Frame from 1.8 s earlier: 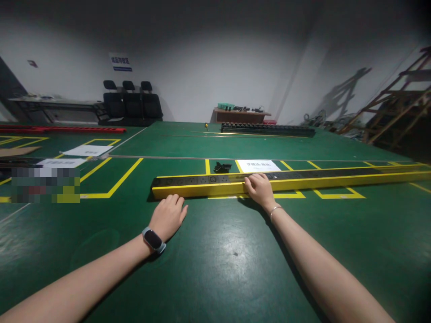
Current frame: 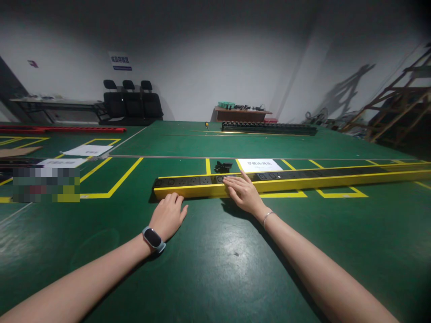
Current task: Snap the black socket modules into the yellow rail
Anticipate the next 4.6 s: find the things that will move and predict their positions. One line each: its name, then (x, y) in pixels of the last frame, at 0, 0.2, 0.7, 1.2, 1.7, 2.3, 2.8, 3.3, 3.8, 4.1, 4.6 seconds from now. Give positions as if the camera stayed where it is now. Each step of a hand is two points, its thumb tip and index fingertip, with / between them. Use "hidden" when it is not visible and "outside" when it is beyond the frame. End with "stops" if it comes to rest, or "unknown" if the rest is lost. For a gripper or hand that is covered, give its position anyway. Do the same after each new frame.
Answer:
black socket module: (229, 179) (228, 179) (231, 179) (252, 177) stops
black module with round ring: (215, 179) (215, 179) (215, 179) (215, 179) (223, 179) (233, 178) (243, 178) stops
black socket module: (205, 179) (205, 179) (205, 179) (205, 179) (205, 179) (205, 179) (205, 179) (207, 180) (211, 180) (214, 179) (221, 179)
right hand: (230, 189)/(221, 182) (226, 191)/(218, 182) (226, 189)/(223, 182) (242, 181)/(240, 175) (224, 191)/(219, 180) (224, 188)/(223, 181) (235, 180)/(236, 179) (202, 202)/(200, 186) (206, 197)/(203, 184) (209, 194)/(205, 182) (205, 192)/(205, 183)

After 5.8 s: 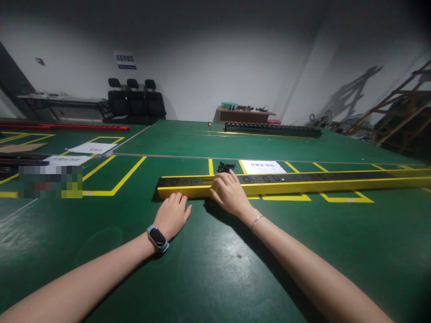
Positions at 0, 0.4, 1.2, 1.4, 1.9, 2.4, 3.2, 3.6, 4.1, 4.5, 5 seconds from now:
black socket module: (195, 181) (202, 181) (216, 180) (226, 180) stops
black socket module: (184, 181) (184, 181) (184, 181) (184, 181) (189, 182) (205, 181) (215, 180) stops
black module with round ring: (174, 182) (174, 182) (174, 182) (174, 182) (174, 182) (174, 182) (174, 182) (178, 182) (192, 181) (197, 181) (197, 181)
right hand: (212, 190)/(213, 184) (196, 199)/(194, 186) (204, 189)/(208, 185) (211, 184)/(216, 184) (187, 201)/(184, 187) (195, 196)/(194, 183) (203, 187)/(208, 183) (181, 194)/(174, 182) (186, 194)/(180, 182) (166, 189)/(162, 180) (158, 189)/(160, 188)

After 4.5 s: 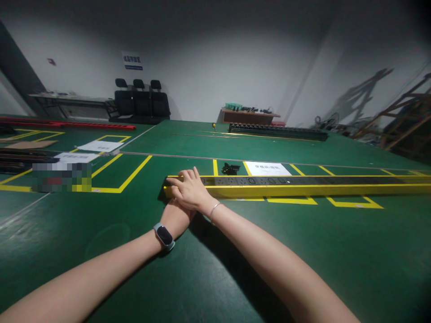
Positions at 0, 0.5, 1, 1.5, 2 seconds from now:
black end module: (171, 181) (172, 182) (194, 181) (201, 180) (200, 181)
right hand: (173, 187)/(169, 179) (166, 188)/(167, 186) (188, 188)/(189, 186) (193, 192)/(192, 186) (190, 192)/(195, 185)

